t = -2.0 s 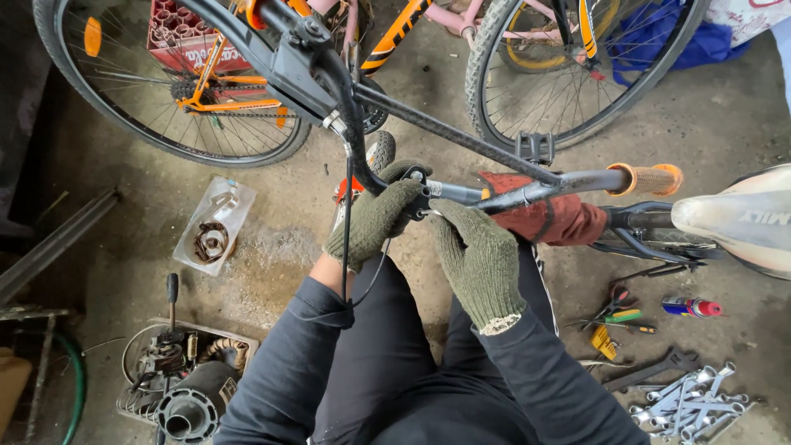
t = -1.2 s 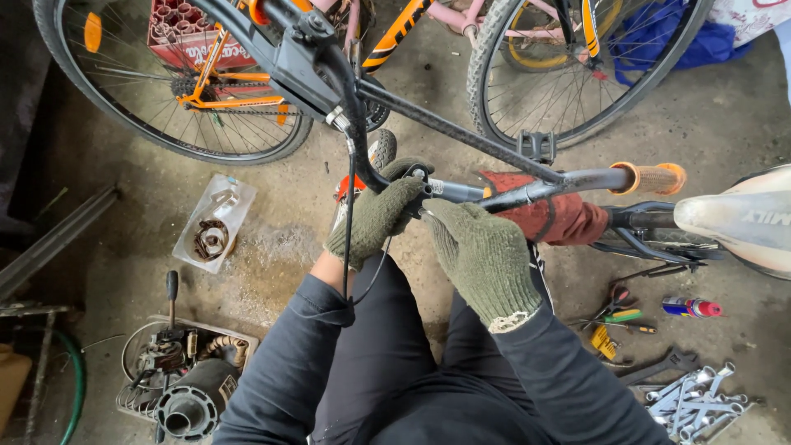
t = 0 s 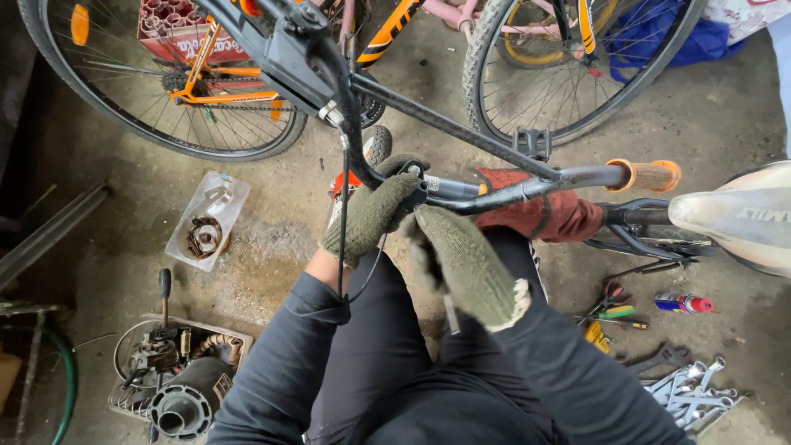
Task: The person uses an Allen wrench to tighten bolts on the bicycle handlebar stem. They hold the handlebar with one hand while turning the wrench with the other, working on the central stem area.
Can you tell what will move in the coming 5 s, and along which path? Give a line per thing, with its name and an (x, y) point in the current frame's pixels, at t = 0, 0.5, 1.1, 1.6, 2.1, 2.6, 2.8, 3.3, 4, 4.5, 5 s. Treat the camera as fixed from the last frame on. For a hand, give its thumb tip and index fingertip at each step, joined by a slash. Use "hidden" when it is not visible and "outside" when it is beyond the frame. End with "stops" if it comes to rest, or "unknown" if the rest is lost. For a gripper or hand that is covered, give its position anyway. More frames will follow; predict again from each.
silver L-shaped Allen wrench: (436, 272) (437, 264) (372, 260) (383, 263) (443, 235) (436, 219) (433, 215) (426, 207) (421, 210) (410, 274) (421, 249)
right hand: (424, 201)/(407, 231) (426, 260)/(425, 240) (380, 250)/(361, 247) (393, 236)/(377, 227) (430, 244)/(443, 248) (440, 245)/(438, 213) (443, 228)/(437, 204) (421, 225)/(427, 197) (416, 222)/(418, 202) (415, 215)/(412, 202) (405, 234)/(389, 215)

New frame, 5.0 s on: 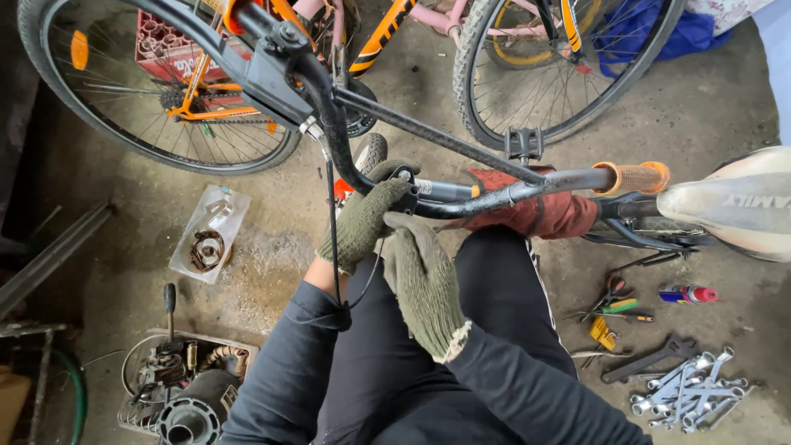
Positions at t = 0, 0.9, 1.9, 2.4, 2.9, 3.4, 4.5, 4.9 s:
silver L-shaped Allen wrench: (414, 252) (431, 207) (432, 250) (432, 272) (393, 281) (398, 276) (417, 214) (416, 211)
right hand: (397, 237)/(381, 219) (418, 220)/(429, 198) (406, 222)/(409, 205) (411, 218)/(401, 204) (401, 222)/(407, 203) (401, 235)/(405, 197) (412, 226)/(416, 205) (421, 223)/(422, 201)

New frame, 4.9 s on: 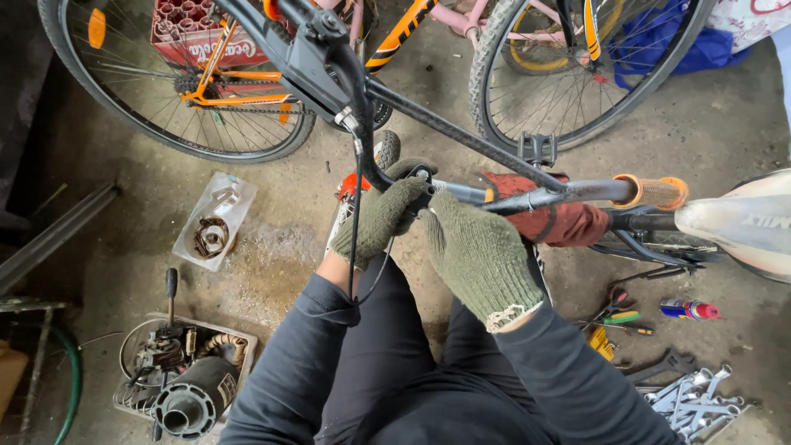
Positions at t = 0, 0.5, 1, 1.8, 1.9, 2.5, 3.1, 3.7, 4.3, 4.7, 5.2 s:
silver L-shaped Allen wrench: (428, 211) (435, 213) (435, 212) (396, 273) (398, 272) (407, 276) (433, 234) (437, 225) stops
right hand: (432, 224)/(434, 202) (434, 221)/(440, 210) (429, 231)/(435, 208) (422, 218)/(395, 222) (420, 220)/(394, 225) (412, 235)/(407, 249) (435, 256)/(425, 228) (423, 240)/(432, 213) (426, 230)/(431, 210) (427, 234)/(434, 212) (424, 227)/(438, 214)

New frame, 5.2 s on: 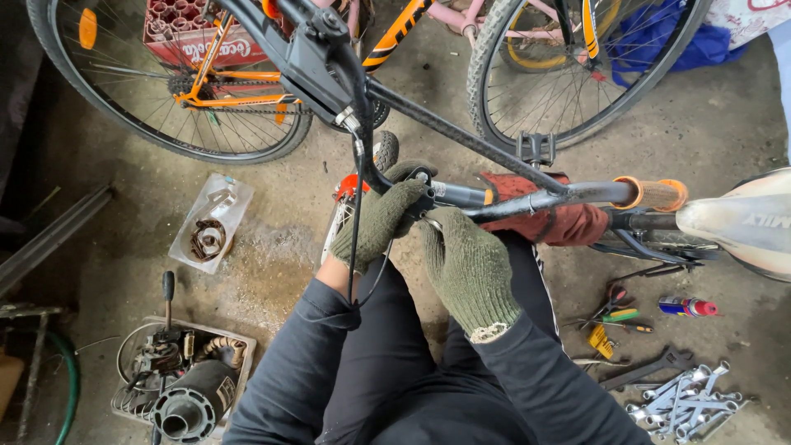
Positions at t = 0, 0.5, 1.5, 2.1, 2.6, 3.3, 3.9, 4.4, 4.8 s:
silver L-shaped Allen wrench: (433, 224) (431, 218) (431, 217) (410, 277) (430, 273) (459, 214) (439, 216) stops
right hand: (423, 228)/(437, 215) (423, 221)/(441, 215) (430, 225)/(425, 232) (459, 221)/(420, 217) (450, 233)/(434, 230) (459, 227)/(462, 207) (438, 231)/(444, 208) (439, 227)/(442, 206) (420, 225)/(423, 214)

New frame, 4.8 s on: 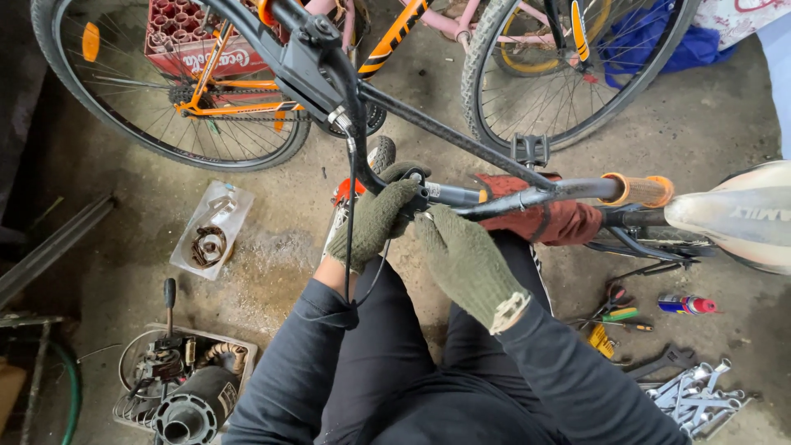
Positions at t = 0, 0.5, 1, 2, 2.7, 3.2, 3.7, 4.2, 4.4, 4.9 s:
silver L-shaped Allen wrench: (426, 216) (397, 277) (387, 248) (427, 214) (430, 212) (429, 215) (397, 276) (435, 253) (458, 233) (436, 215)
left hand: (415, 178)/(420, 169) (408, 172)/(414, 158) (412, 179)/(415, 167) (414, 177)/(422, 167) (415, 181)/(423, 173) (415, 178)/(422, 171) (418, 195)/(425, 169) (413, 176)/(418, 166) stops
right hand: (413, 227)/(416, 217) (431, 227)/(399, 220) (383, 265)/(385, 246) (429, 231)/(438, 202) (426, 227)/(434, 211) (417, 225)/(423, 219) (420, 223)/(392, 226) (428, 272)/(435, 263) (455, 254)/(463, 239) (437, 228)/(441, 214)

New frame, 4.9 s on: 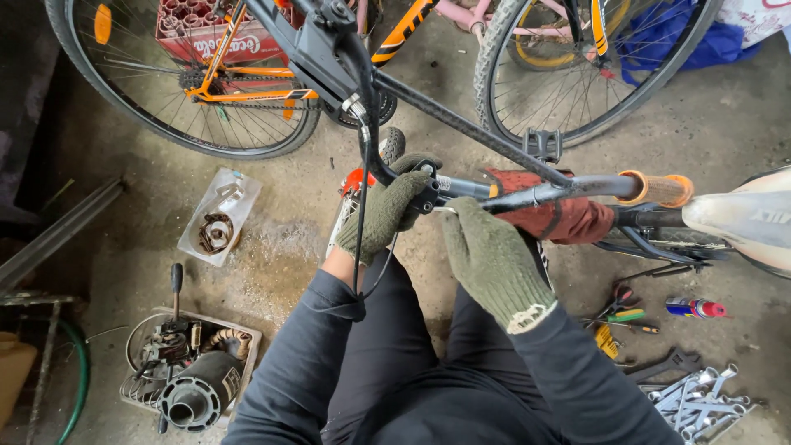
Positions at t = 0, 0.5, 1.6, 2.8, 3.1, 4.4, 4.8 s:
silver L-shaped Allen wrench: (446, 210) (437, 209) (432, 226) (437, 220) (407, 273) (435, 207) (435, 207)
right hand: (447, 224)/(451, 209) (436, 230)/(440, 197) (422, 252)/(427, 232) (441, 229)/(424, 227) (390, 227)/(374, 227) (451, 232)/(436, 216) (437, 226)/(438, 206)

